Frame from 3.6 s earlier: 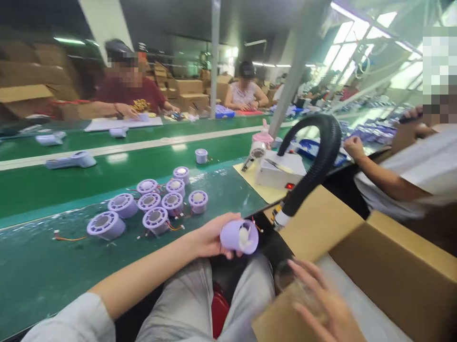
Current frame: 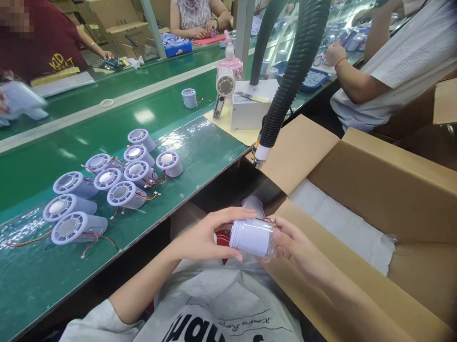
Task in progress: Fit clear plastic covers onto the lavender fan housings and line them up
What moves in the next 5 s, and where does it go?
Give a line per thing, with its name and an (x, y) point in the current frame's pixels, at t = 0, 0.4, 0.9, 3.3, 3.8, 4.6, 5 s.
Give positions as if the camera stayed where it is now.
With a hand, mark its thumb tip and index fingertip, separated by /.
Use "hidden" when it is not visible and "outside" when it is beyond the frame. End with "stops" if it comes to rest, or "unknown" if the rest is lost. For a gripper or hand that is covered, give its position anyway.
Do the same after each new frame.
lavender fan housing: (250, 237) (251, 238) (251, 238) (173, 100) stops
lavender fan housing: (170, 163) (170, 163) (170, 163) (170, 163) (168, 170) (228, 232) (242, 231)
clear plastic cover: hidden hidden hidden hidden hidden (250, 216) (253, 233)
left hand: (244, 265)/(257, 216) (243, 265)/(258, 217) (248, 263)/(256, 220) (158, 148)/(147, 154) (155, 176)/(179, 168) (238, 226)/(241, 227) (246, 257)/(249, 216)
right hand: (270, 228)/(260, 229) (268, 215)/(256, 243) (266, 218)/(252, 259) unknown

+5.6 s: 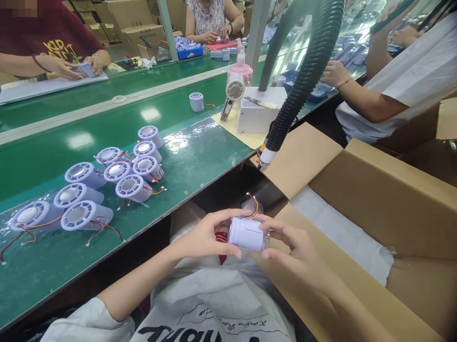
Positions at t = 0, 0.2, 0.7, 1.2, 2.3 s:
right hand: (260, 250)/(258, 231) (263, 249)/(259, 230) (265, 234)/(258, 227) (263, 220)/(254, 234) (260, 260)/(260, 234)

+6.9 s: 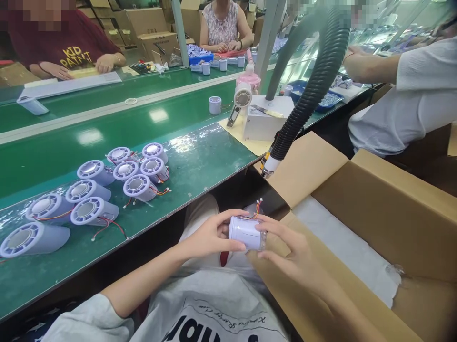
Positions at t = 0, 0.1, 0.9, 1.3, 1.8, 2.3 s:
lavender fan housing: (245, 233) (246, 235) (248, 246) (248, 246) (248, 250) (247, 247)
clear plastic cover: (253, 235) (254, 237) (256, 247) (256, 247) (256, 251) (254, 248)
left hand: (247, 251)/(250, 216) (247, 255)/(251, 217) (245, 271)/(257, 226) (245, 273)/(256, 226) (240, 277)/(254, 228) (244, 269)/(251, 227)
right hand: (259, 249)/(254, 228) (260, 252)/(255, 231) (263, 259)/(258, 233) (265, 243)/(258, 238) (266, 227)/(249, 258) (264, 272)/(261, 222)

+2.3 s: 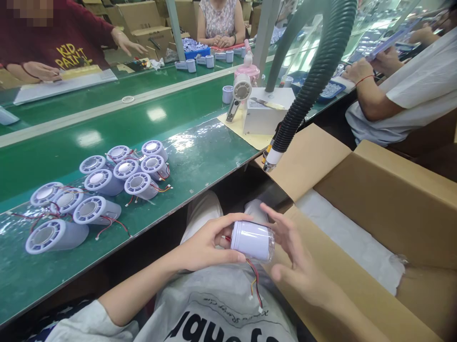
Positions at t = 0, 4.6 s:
left hand: (249, 263)/(254, 221) (315, 220)/(309, 216)
right hand: (269, 265)/(265, 216) (383, 243)/(384, 238)

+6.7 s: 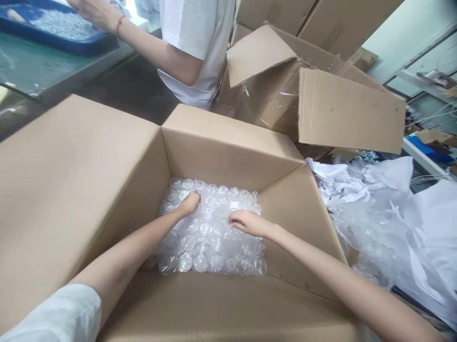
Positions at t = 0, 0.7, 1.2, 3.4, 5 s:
left hand: (205, 201)/(203, 197) (219, 189)/(218, 189) (221, 190)/(219, 192) (192, 202)/(190, 198) (218, 196)/(214, 191)
right hand: (227, 224)/(231, 226) (222, 206)/(223, 203) (227, 188)/(229, 193) (216, 197)/(217, 199) (219, 187)/(220, 185)

